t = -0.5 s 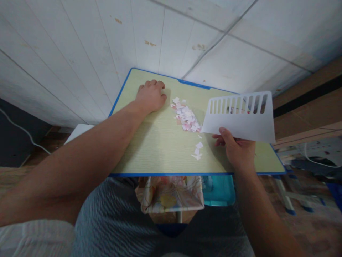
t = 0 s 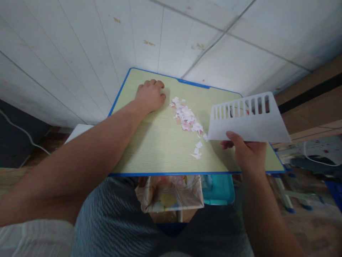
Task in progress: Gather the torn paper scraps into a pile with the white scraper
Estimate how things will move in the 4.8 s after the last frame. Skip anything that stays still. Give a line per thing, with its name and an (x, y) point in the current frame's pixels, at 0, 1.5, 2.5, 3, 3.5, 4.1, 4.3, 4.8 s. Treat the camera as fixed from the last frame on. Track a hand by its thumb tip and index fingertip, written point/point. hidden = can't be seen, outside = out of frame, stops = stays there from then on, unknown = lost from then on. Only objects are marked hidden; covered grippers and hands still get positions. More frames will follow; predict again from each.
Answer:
white slotted plastic scraper: (248, 120) (242, 135) (260, 147) (251, 145) (251, 142) (255, 142) (247, 140) (247, 137)
left hand: (162, 95)/(162, 88) (154, 100)/(152, 96) (152, 100)/(152, 96) (153, 100)/(150, 95) (153, 100)/(151, 96) (152, 101)/(151, 96) (153, 101)/(155, 97) (154, 101)/(155, 96)
right hand: (225, 131)/(228, 133) (225, 142)/(223, 148) (237, 155)/(239, 161) (229, 151)/(229, 161) (229, 151)/(229, 158) (231, 149)/(231, 155) (225, 147)/(226, 155) (225, 147)/(226, 158)

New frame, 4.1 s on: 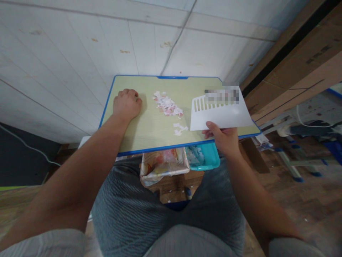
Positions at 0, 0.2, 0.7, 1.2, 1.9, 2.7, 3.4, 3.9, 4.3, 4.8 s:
white slotted plastic scraper: (222, 112) (215, 112) (214, 109) (219, 110) (226, 112) (227, 114) (200, 118) (209, 110) (193, 110) (205, 121)
right hand: (205, 123)/(208, 128) (199, 122)/(204, 130) (198, 121)/(204, 131) (202, 123)/(206, 131) (206, 126)/(212, 136) (212, 128)/(218, 134) (187, 131)/(195, 140) (194, 123)/(199, 130) (184, 124)/(185, 128) (197, 132)/(202, 141)

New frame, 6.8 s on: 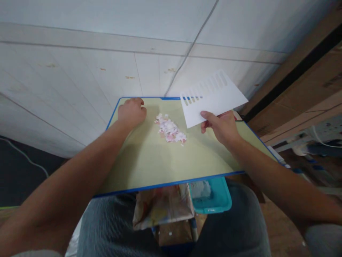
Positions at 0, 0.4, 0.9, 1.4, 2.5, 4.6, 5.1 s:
white slotted plastic scraper: (211, 100) (199, 111) (202, 117) (207, 112) (202, 116) hidden (195, 134)
left hand: (142, 109)/(144, 106) (147, 109)/(151, 105) (147, 112)/(151, 106) (147, 112)/(151, 106) (148, 111)/(151, 105) (151, 113)/(157, 105) (148, 111)/(151, 103)
right hand: (196, 115)/(203, 116) (179, 125)/(187, 138) (186, 138)/(192, 143) (190, 134)/(198, 142) (189, 140)/(198, 148) unknown

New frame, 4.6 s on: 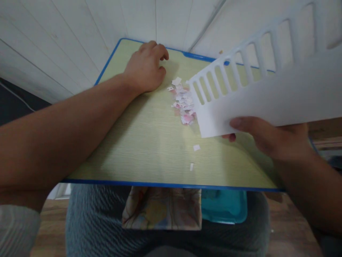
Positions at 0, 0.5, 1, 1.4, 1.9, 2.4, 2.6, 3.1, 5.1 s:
white slotted plastic scraper: hidden (235, 122) (234, 126) (283, 69) (266, 84) (273, 76) (265, 84) (266, 91) hidden
left hand: (164, 73)/(174, 64) (159, 69)/(165, 58) (164, 70)/(166, 59) (158, 70)/(165, 59) (161, 70)/(168, 62) (160, 69)/(165, 62) (160, 69)/(164, 60) (160, 69)/(165, 61) (160, 70)/(171, 62)

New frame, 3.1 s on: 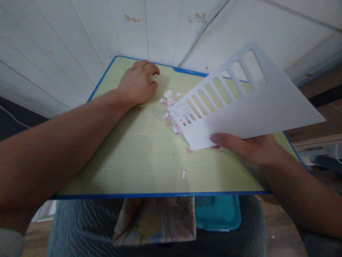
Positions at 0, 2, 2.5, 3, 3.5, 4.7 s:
white slotted plastic scraper: (243, 104) hidden (245, 91) (238, 93) (234, 100) (192, 116)
pile of torn paper scraps: (172, 111) (166, 106) stops
left hand: (153, 83)/(157, 75) (153, 84)/(163, 76) stops

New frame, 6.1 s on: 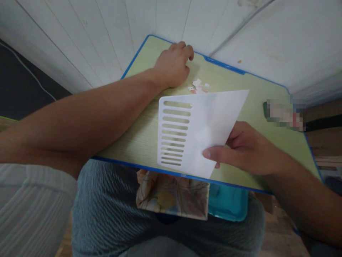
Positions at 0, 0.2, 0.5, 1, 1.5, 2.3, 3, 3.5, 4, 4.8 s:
white slotted plastic scraper: (195, 131) (194, 137) (209, 115) (290, 73) (252, 89) (265, 84) (269, 84) (253, 92) (242, 86) (250, 88)
pile of torn paper scraps: (199, 88) (199, 88) (199, 88) (199, 88) (199, 88) (200, 100) (201, 100) (200, 99) (203, 101) (204, 100)
left hand: (180, 69)/(190, 60) (181, 69)/(190, 59) (181, 69)/(191, 60) (180, 69)/(192, 63) (183, 68)/(191, 63) (181, 69)/(191, 63) (184, 71)/(190, 62) (188, 68)/(190, 63) (185, 69)/(188, 64) (179, 70)/(189, 63)
right hand: (198, 157)/(210, 163) (198, 164)/(203, 167) (198, 155)/(210, 153) (232, 98)/(234, 119) (213, 110)/(218, 129) (221, 105)/(226, 125) (223, 108)/(232, 127) (216, 111)/(223, 126) (218, 108)/(217, 116) (223, 108)/(230, 116)

